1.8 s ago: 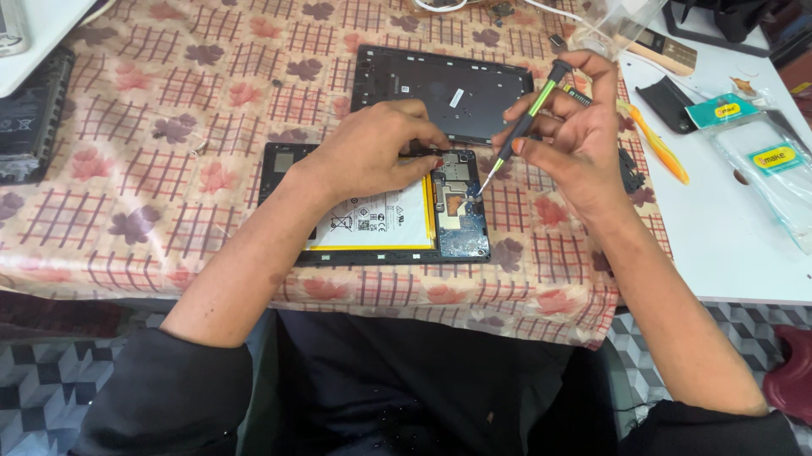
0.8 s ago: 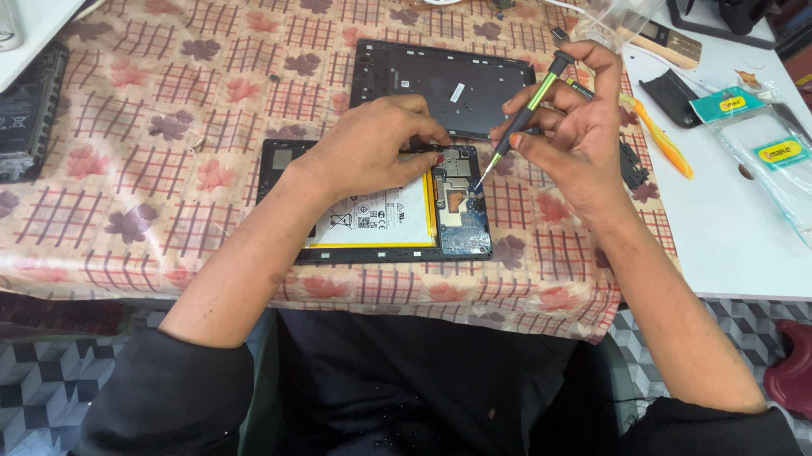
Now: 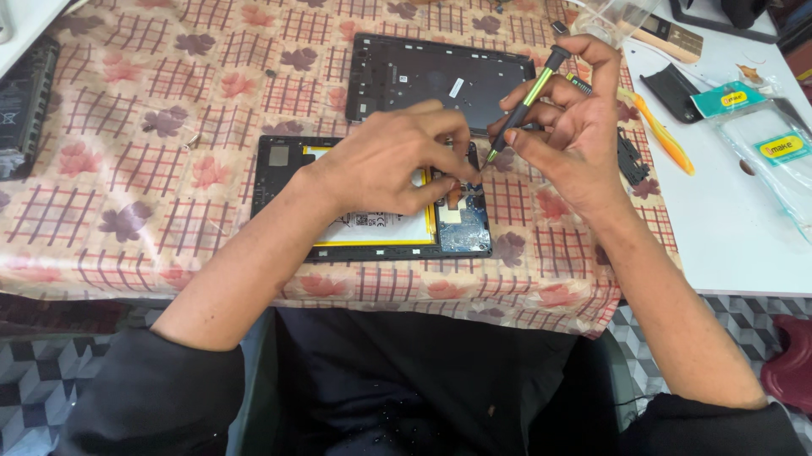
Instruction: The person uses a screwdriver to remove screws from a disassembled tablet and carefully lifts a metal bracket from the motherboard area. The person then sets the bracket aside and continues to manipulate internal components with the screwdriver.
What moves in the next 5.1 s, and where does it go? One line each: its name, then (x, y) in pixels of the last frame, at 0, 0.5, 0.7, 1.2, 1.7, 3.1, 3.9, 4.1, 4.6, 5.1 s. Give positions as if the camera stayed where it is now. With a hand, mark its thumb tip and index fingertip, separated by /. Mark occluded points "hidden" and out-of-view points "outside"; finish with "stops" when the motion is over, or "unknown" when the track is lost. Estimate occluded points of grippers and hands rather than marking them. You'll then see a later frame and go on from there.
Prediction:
left hand: (443, 187)/(469, 184) (447, 192)/(466, 185) (444, 176)/(459, 165) (444, 175)/(453, 167) (441, 179)/(457, 167) (441, 179)/(455, 173) (441, 181)/(458, 171) (439, 186)/(461, 183) (436, 189)/(460, 188) (442, 185)/(460, 180)
right hand: (511, 137)/(568, 52) (521, 135)/(580, 51) (512, 132)/(575, 50) (505, 142)/(560, 63) (501, 147)/(545, 70) (505, 141)/(558, 75) (506, 140)/(562, 73) (504, 137)/(560, 70) (513, 131)/(575, 60) (507, 138)/(561, 61)

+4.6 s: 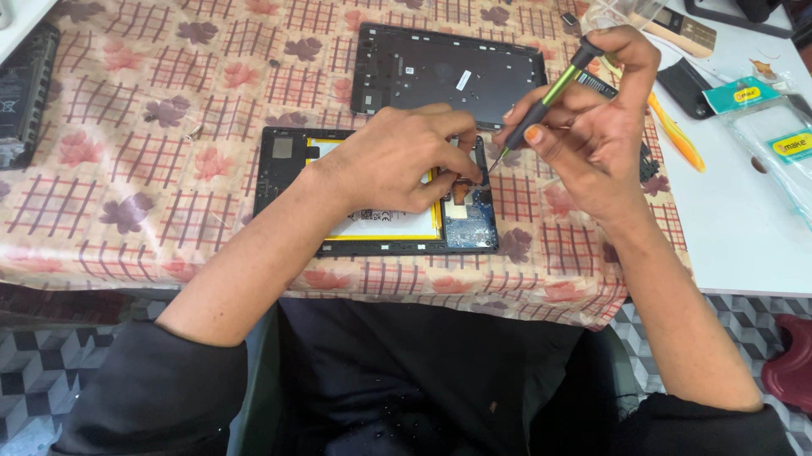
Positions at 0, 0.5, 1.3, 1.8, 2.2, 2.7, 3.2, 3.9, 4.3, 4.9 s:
green and black precision screwdriver: (540, 109) (530, 113) (526, 127) (507, 126) (516, 123) (514, 116) (499, 106) (537, 40) (525, 67) (498, 117)
left hand: (444, 186)/(469, 186) (450, 182)/(468, 178) (440, 149)/(454, 141) (435, 152)/(448, 144) (434, 152)/(446, 144) (437, 150)/(449, 142) (433, 148)/(444, 142) (431, 136)/(444, 129) (437, 133)/(453, 114) (441, 191)/(460, 182)
right hand: (525, 128)/(592, 55) (518, 135)/(578, 57) (527, 133)/(571, 79) (506, 133)/(533, 74) (529, 125)/(559, 67) (492, 134)/(557, 60) (498, 138)/(530, 36) (516, 66)/outside (512, 93)/outside (496, 146)/(517, 42)

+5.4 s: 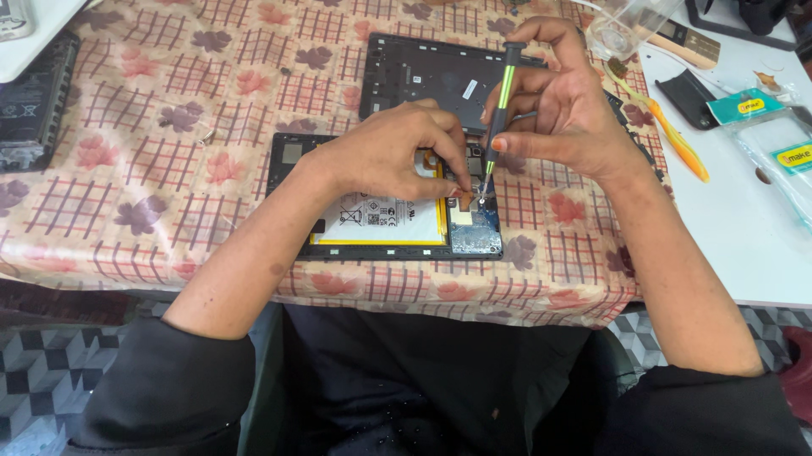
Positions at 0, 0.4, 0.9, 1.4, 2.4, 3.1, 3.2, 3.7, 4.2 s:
green and black precision screwdriver: (500, 117) (509, 109) (509, 105) (508, 104) (517, 120) (508, 125) (508, 126) (508, 127) (527, 136)
left hand: (447, 197)/(463, 187) (458, 207)/(473, 189) (460, 206)/(466, 193) (460, 205)/(462, 190) (454, 212)/(474, 184) stops
right hand: (497, 145)/(521, 49) (505, 137)/(542, 42) (504, 134)/(546, 38) (504, 134)/(544, 28) (519, 146)/(547, 40) (505, 155)/(533, 66) (505, 157)/(534, 68) (505, 157)/(535, 70) (527, 140)/(561, 82)

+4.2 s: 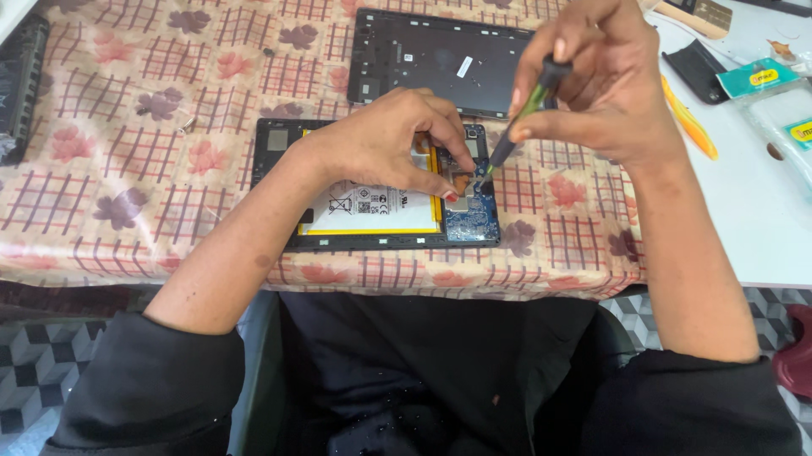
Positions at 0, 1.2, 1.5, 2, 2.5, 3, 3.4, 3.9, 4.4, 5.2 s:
green and black precision screwdriver: (524, 118) (513, 129) (500, 112) (514, 110) (554, 30) (561, 21) (539, 27) (501, 52) (496, 55) (485, 120)
left hand: (445, 200)/(468, 168) (453, 180)/(464, 166) (452, 176)/(468, 167) (454, 166)/(465, 159) (429, 101)/(436, 97) (365, 77)/(389, 69) (376, 87)/(396, 86) (390, 96)/(421, 93) (394, 94)/(416, 92) (426, 128)/(450, 116)
right hand: (524, 121)/(561, 57) (516, 154)/(534, 77) (503, 142)/(513, 65) (491, 142)/(547, 44) (540, 46)/outside (558, 44)/outside (538, 51)/outside (491, 71)/(558, 13) (488, 68)/(554, 26) (489, 141)/(518, 53)

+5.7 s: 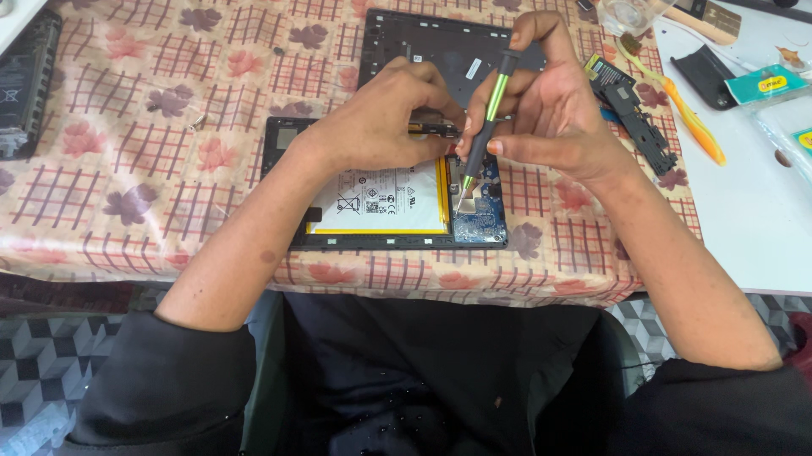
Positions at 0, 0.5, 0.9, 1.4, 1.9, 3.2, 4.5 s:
green and black precision screwdriver: (487, 123) (509, 103) (516, 87) (516, 88) (514, 89) (489, 122) (487, 121)
left hand: (448, 152)/(458, 123) (446, 187)/(462, 170) (453, 195)/(466, 182) (454, 201)/(461, 185) (450, 199)/(458, 185) (443, 190)/(461, 181) (443, 189)/(462, 179)
right hand: (492, 143)/(523, 56) (507, 124)/(550, 12) (513, 108)/outside (512, 110)/outside (507, 110)/outside (489, 143)/(524, 44) (488, 142)/(516, 42)

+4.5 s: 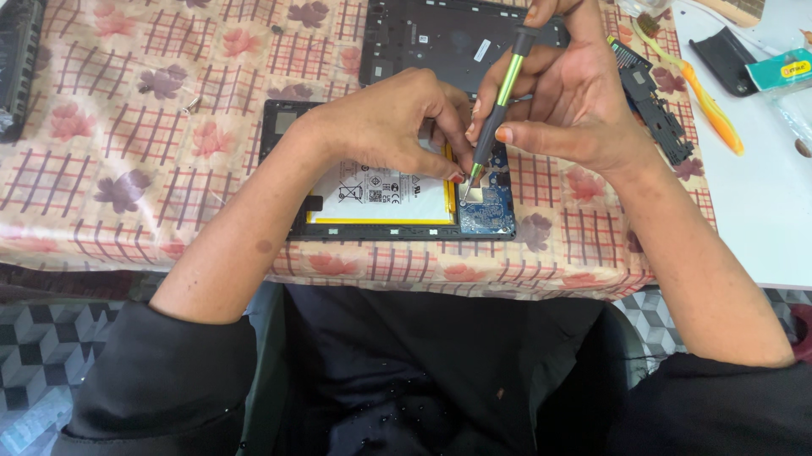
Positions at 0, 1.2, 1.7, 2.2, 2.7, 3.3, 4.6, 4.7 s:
green and black precision screwdriver: (499, 109) (492, 126) (499, 137) (485, 144) (499, 120) (486, 114) (523, 40) (524, 40)
left hand: (451, 180)/(470, 170) (450, 181)/(464, 169) (446, 180)/(457, 165) (448, 176)/(467, 159) (421, 69)/(426, 62) (384, 65)/(397, 47) (413, 85)/(420, 85) (417, 83)/(421, 78)
right hand: (499, 131)/(532, 24) (485, 160)/(533, 62) (494, 158)/(531, 79) (488, 166)/(515, 84) (485, 150)/(538, 49) (483, 136)/(522, 42) (512, 54)/outside (512, 53)/outside

